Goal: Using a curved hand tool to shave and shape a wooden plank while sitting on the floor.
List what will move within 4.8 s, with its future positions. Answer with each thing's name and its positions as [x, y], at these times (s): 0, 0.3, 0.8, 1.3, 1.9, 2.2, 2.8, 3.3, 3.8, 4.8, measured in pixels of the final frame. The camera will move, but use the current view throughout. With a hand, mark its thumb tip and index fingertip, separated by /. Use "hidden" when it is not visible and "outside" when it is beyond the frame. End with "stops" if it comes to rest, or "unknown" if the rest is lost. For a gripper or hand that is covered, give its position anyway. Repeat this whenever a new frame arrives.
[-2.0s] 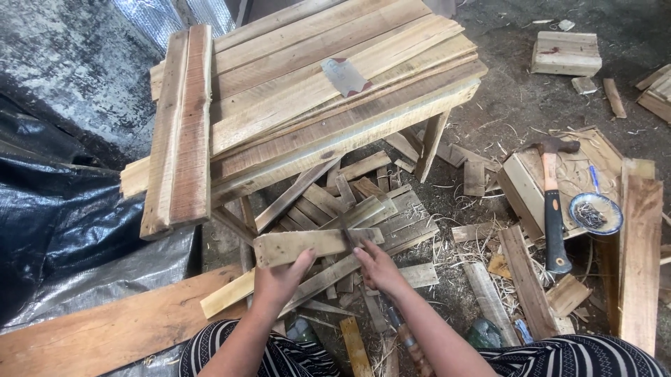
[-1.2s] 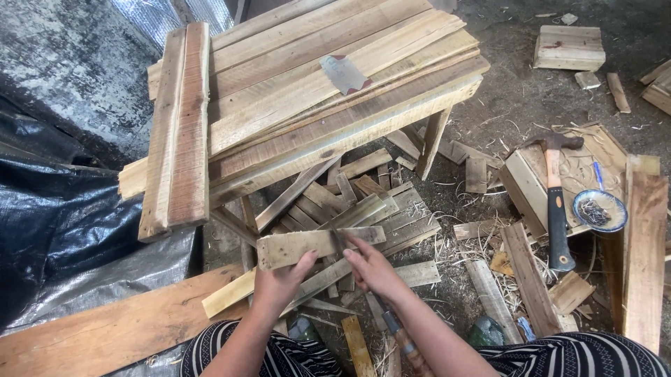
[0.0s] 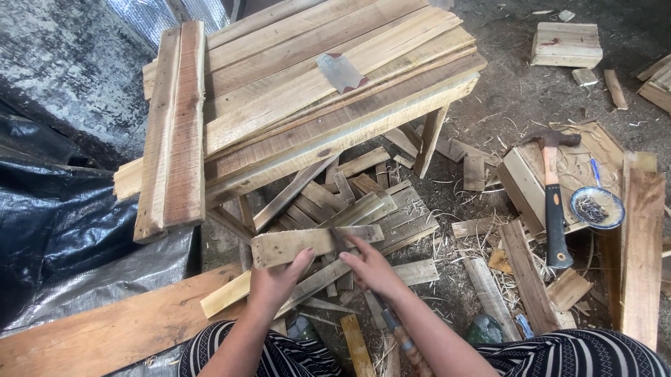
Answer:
long pale wooden plank with dark stains: [313, 242] [312, 241] [308, 236] [294, 233] [288, 234] [288, 236] [286, 230] [287, 228] [290, 231] [294, 232]
curved blade with wooden handle: [381, 305] [378, 300] [378, 298] [384, 304] [367, 302] [381, 281] [361, 301] [375, 290] [381, 291] [381, 294]
left hand: [308, 254]/[302, 251] [307, 253]/[301, 253] [301, 247]/[296, 241] [280, 246]/[277, 241] [280, 246]/[270, 236] [279, 257]/[277, 231] [275, 243]/[265, 233] [277, 238]/[263, 235] [279, 245]/[266, 237] [310, 232]/[299, 230]
right hand: [341, 253]/[345, 231] [341, 256]/[346, 238] [340, 255]/[348, 229] [343, 260]/[350, 242] [315, 252]/[331, 222] [345, 233]/[363, 214] [311, 254]/[329, 221] [331, 241]/[348, 217] [339, 237]/[356, 217] [340, 246]/[356, 221]

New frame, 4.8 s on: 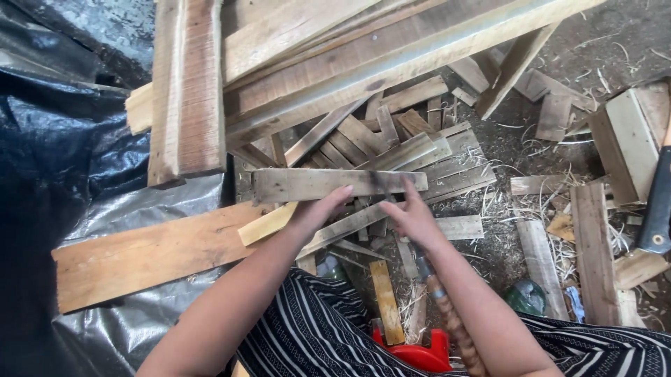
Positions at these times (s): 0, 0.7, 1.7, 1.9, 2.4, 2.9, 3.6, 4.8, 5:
long pale wooden plank with dark stains: [335, 184] [292, 207] [254, 211] [228, 209] [193, 227] [194, 235] [213, 228] [207, 229] [205, 232]
curved blade with wooden handle: [423, 262] [439, 255] [451, 249] [439, 254] [365, 296] [381, 282] [404, 264] [407, 269] [410, 270]
left hand: [355, 186]/[341, 183] [308, 200]/[310, 188] [258, 220]/[268, 198] [223, 218]/[253, 183] [260, 214]/[232, 207] [248, 224]/[222, 215] [238, 218]/[229, 214] [250, 206]/[242, 204] [239, 206]/[240, 203]
right hand: [384, 205]/[404, 179] [405, 205]/[430, 170] [437, 177]/[433, 198] [420, 185]/[414, 190] [318, 265]/[343, 197] [333, 246]/[362, 185] [367, 216]/[398, 193] [364, 224]/[396, 179] [368, 221]/[398, 179]

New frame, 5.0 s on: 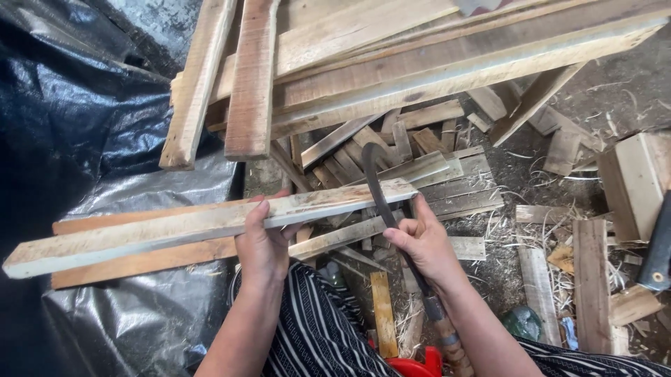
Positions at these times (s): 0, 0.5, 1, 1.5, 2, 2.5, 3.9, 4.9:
long pale wooden plank with dark stains: [225, 223] [241, 219] [220, 222] [214, 225] [249, 216] [225, 231] [228, 239] [218, 241]
curved blade with wooden handle: [423, 285] [436, 277] [424, 283] [439, 273] [391, 303] [444, 273] [434, 284] [449, 281]
left hand: [263, 201]/[261, 198] [259, 204]/[257, 195] [258, 200]/[258, 201] [248, 200]/[254, 202] [284, 195]/[298, 195] [249, 210]/[251, 208] [300, 235]/[285, 204] [275, 235]/[266, 207]
right hand: [387, 231]/[417, 194] [403, 226]/[402, 199] [385, 230]/[409, 191] [413, 219]/[413, 191] [349, 263]/[383, 191] [413, 211]/[450, 179] [403, 229]/[427, 191] [416, 219]/[416, 197]

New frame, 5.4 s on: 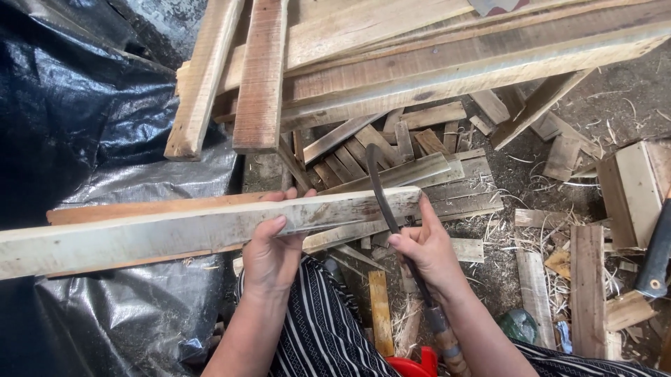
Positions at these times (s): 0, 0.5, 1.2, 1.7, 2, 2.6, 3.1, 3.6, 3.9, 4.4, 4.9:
long pale wooden plank with dark stains: [225, 227] [224, 226] [251, 220] [223, 224] [226, 230] [250, 229] [253, 230] [254, 230] [250, 240] [231, 236] [231, 233]
curved blade with wooden handle: [423, 290] [431, 281] [438, 284] [437, 284] [433, 290] [457, 283] [429, 293] [437, 291] [443, 287] [443, 285] [445, 280]
left hand: [286, 218]/[277, 194] [280, 220]/[272, 195] [284, 223]/[279, 197] [293, 216]/[286, 193] [294, 222]/[286, 197] [288, 233]/[286, 201] [302, 231]/[295, 201] [302, 229]/[294, 199] [312, 238]/[307, 207] [302, 229]/[296, 204] [308, 229]/[301, 203]
right hand: [389, 236]/[421, 198] [395, 230]/[412, 199] [407, 231]/[412, 196] [406, 232]/[417, 198] [394, 238]/[405, 197] [434, 220]/[422, 196] [400, 235]/[402, 200] [407, 230]/[413, 198] [414, 226]/[411, 204] [414, 222]/[414, 204] [415, 219]/[417, 228]

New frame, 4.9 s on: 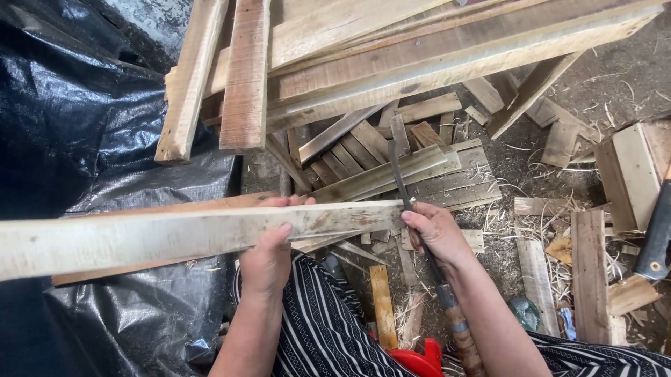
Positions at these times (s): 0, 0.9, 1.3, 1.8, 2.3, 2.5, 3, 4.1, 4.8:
long pale wooden plank with dark stains: [215, 231] [208, 242] [221, 241] [220, 265] [218, 249] [208, 272] [218, 231] [221, 238] [226, 237]
curved blade with wooden handle: [435, 272] [435, 277] [444, 275] [450, 271] [457, 273] [458, 275] [393, 307] [424, 287] [400, 303]
left hand: [293, 225]/[286, 200] [288, 221]/[274, 195] [317, 235]/[306, 191] [328, 242]/[322, 206] [301, 226]/[281, 215] [315, 229]/[296, 215] [306, 214]/[280, 198] [272, 213]/[264, 214] [276, 210]/[278, 213]
right hand: [404, 212]/[407, 221] [408, 216]/[397, 187] [416, 215]/[414, 183] [427, 209]/[411, 180] [432, 206]/[434, 174] [432, 206]/[433, 172] [347, 267]/[374, 200] [383, 229]/[420, 182] [355, 262]/[382, 195]

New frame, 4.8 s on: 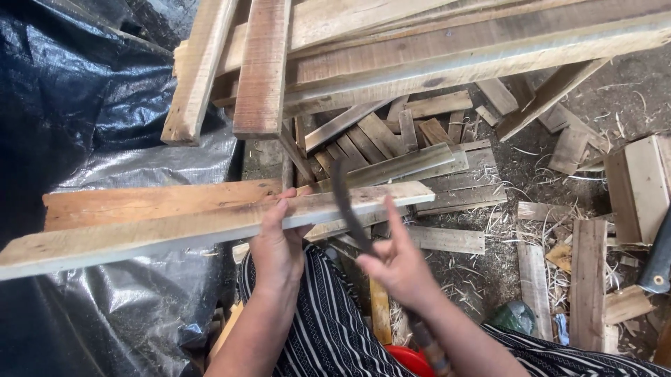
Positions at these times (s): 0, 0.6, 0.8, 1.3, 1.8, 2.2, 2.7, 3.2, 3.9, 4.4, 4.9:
long pale wooden plank with dark stains: [231, 224] [229, 228] [230, 224] [234, 221] [229, 218] [218, 219] [225, 220] [212, 229] [214, 228] [235, 226] [200, 233]
curved blade with wooden handle: [403, 305] [429, 283] [425, 292] [413, 292] [421, 294] [423, 287] [427, 279] [429, 275] [399, 299] [431, 276] [448, 272]
left hand: [284, 200]/[285, 203] [285, 201]/[278, 206] [286, 203]/[283, 206] [289, 194]/[292, 197] [279, 192]/[279, 195] [293, 201]/[269, 191] [278, 211]/[266, 188] [263, 229]/[248, 192] [270, 225]/[267, 198] [242, 227]/[242, 205] [237, 218]/[240, 206]
right hand: [360, 259]/[392, 194] [393, 224]/[429, 188] [387, 232]/[426, 192] [372, 235]/[414, 190] [377, 233]/[427, 187] [388, 227]/[423, 186] [391, 223]/[429, 186] [398, 220]/[431, 188] [351, 245]/[385, 191] [429, 195]/[426, 186] [427, 211]/[445, 181]

